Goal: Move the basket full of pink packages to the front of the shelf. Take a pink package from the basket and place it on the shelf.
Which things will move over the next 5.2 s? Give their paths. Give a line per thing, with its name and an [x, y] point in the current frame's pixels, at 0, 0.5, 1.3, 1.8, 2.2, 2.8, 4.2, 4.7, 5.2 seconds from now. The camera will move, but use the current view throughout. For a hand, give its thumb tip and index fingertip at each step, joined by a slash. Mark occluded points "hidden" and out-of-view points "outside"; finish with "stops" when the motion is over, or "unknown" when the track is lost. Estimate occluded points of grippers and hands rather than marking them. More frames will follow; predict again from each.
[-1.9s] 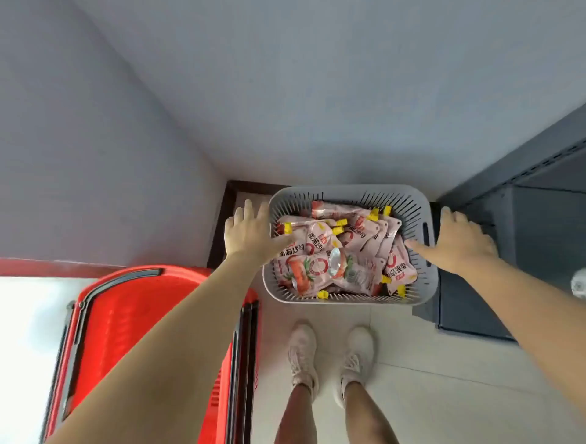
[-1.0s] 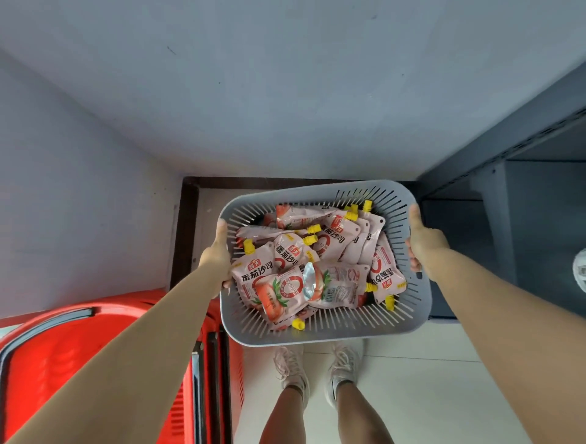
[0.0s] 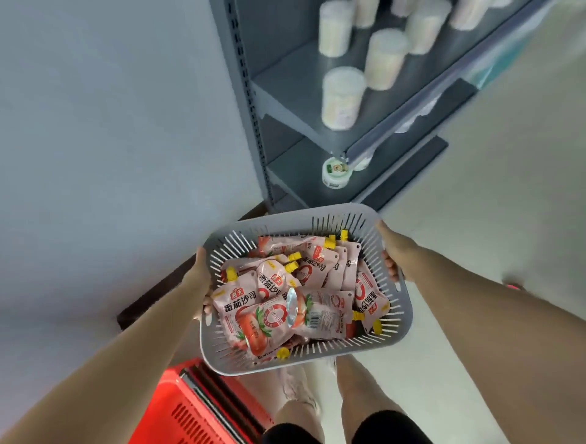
gray slotted plastic basket: [305, 289] [516, 285] outside outside outside outside outside outside outside
pink ketchup pouch: [236, 305] [425, 263] outside outside outside outside outside outside outside
pink ketchup pouch: [320, 313] [513, 326] outside outside outside outside outside outside outside
pink ketchup pouch: [273, 279] [485, 261] outside outside outside outside outside outside outside
pink ketchup pouch: [267, 323] [449, 299] outside outside outside outside outside outside outside
left hand: [203, 244]/[209, 283] [419, 185]/[410, 227] outside outside outside outside outside outside outside
right hand: [376, 218]/[383, 257] outside outside outside outside outside outside outside outside

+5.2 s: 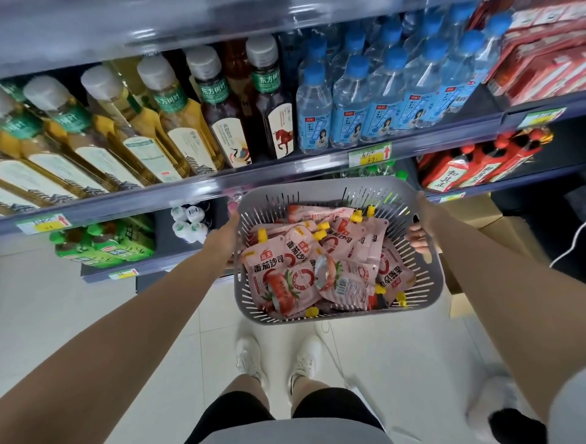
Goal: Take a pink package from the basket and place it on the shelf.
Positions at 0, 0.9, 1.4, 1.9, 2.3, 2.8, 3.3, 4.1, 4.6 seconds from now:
pink ketchup pouch: [265, 265] [269, 269] [277, 257] [289, 230] [295, 228] [295, 229] [295, 229] [217, 201] outside
pink ketchup pouch: [346, 282] [345, 282] [343, 281] [348, 277] [360, 265] [341, 256] [353, 268] [333, 220] outside
left hand: [237, 208]/[245, 239] [265, 258]/[258, 230] [279, 239]/[287, 228] [297, 221]/[290, 201] [294, 227]/[280, 193] [299, 256]/[278, 202] [302, 256]/[279, 199] [248, 237]/[188, 153] outside
right hand: [420, 190]/[410, 226] [373, 234]/[377, 224] [344, 246]/[352, 265] [337, 261]/[341, 264] [364, 256]/[371, 230] [317, 236]/[347, 238] [329, 273]/[381, 241] [300, 222]/[393, 184] outside

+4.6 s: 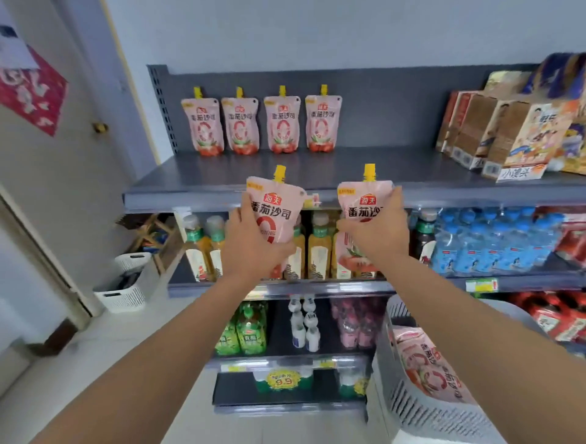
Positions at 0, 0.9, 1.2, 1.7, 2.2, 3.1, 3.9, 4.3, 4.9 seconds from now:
pink ketchup pouch: [271, 220] [194, 125] [198, 124] [195, 126] [194, 127] [193, 120] stops
pink ketchup pouch: [364, 222] [274, 129] [266, 118] [248, 130] [246, 131] [241, 128] stops
pink ketchup pouch: [442, 377] [442, 377] [442, 377] [442, 377] [442, 377] [442, 377] [442, 377] [450, 376] [460, 373]
left hand: [294, 239]/[248, 191] [216, 136]/[170, 108] [220, 135]/[178, 110] [219, 136]/[176, 110] [213, 149]/[168, 112] [356, 166]/[348, 115] [475, 321]/[463, 282] [459, 315]/[452, 290] [456, 332]/[450, 307]
right hand: [334, 223]/[383, 194] [252, 123]/[292, 96] [239, 110]/[281, 85] [222, 122]/[262, 99] [219, 126]/[259, 103] [387, 148]/[427, 122] [489, 343]/[524, 346] unknown

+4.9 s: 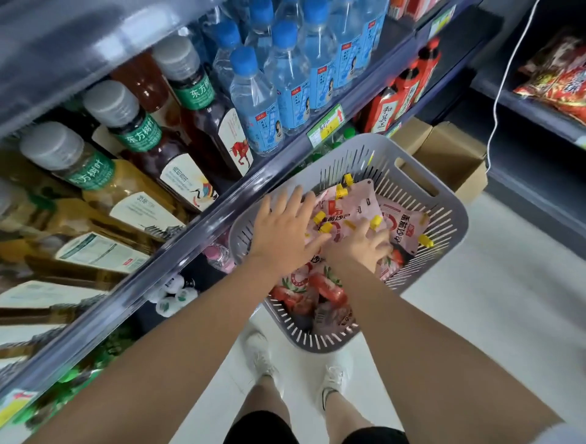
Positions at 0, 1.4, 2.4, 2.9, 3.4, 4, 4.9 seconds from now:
pink ketchup pouch: [298, 252] [320, 228] hidden hidden hidden hidden hidden
pink ketchup pouch: [346, 261] [383, 211] hidden hidden hidden hidden hidden
left hand: [326, 230]/[307, 192] [340, 262]/[319, 198] unknown
right hand: [330, 238]/[363, 219] [354, 215]/[404, 193] unknown

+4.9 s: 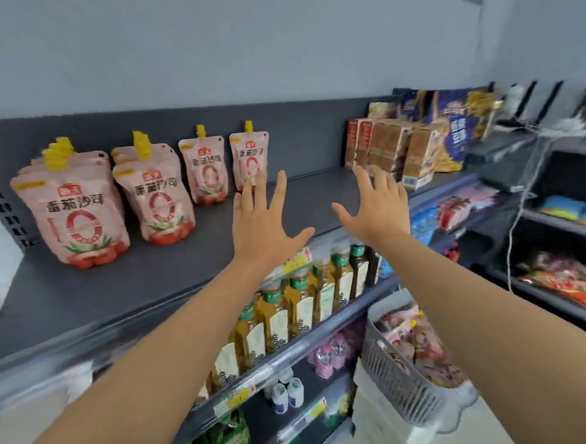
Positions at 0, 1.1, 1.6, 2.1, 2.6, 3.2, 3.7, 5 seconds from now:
pink ketchup pouch: hidden [417, 333] [417, 333] [418, 330] [436, 327] [431, 341] [433, 312] [87, 214]
pink ketchup pouch: hidden [434, 327] [434, 327] [441, 326] [456, 334] [453, 338] [461, 314] [218, 187]
left hand: [315, 226]/[280, 169] [433, 335]/[423, 300] [418, 344]/[414, 305] [395, 340]/[405, 304] [424, 327]/[425, 311] [443, 366]/[418, 323] [449, 342]/[427, 296] [151, 244]/[77, 167]
right hand: [336, 201]/[359, 164] [434, 330]/[441, 309] [418, 341]/[429, 319] [437, 337]/[443, 325] [444, 352]/[456, 329] [441, 354]/[457, 328] [441, 321]/[466, 298] [187, 209]/[228, 129]

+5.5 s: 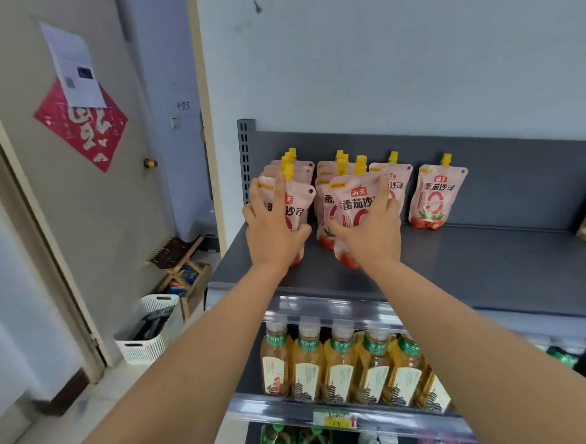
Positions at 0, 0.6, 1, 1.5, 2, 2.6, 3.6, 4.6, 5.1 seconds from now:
pink ketchup pouch: [285, 218] [281, 213] [281, 213] [282, 212] [278, 218] [284, 232] hidden hidden hidden
pink ketchup pouch: [355, 218] [342, 219] [345, 218] [342, 218] [343, 226] [343, 226] hidden hidden hidden
left hand: [304, 225]/[278, 173] [313, 247]/[288, 186] [310, 250]/[289, 187] [310, 251]/[290, 186] [307, 254]/[288, 196] [546, 407]/[548, 316] outside outside outside
right hand: [332, 219]/[387, 173] [319, 221]/[371, 185] [315, 234]/[366, 188] [316, 243]/[360, 192] [349, 249]/[392, 201] outside outside outside outside

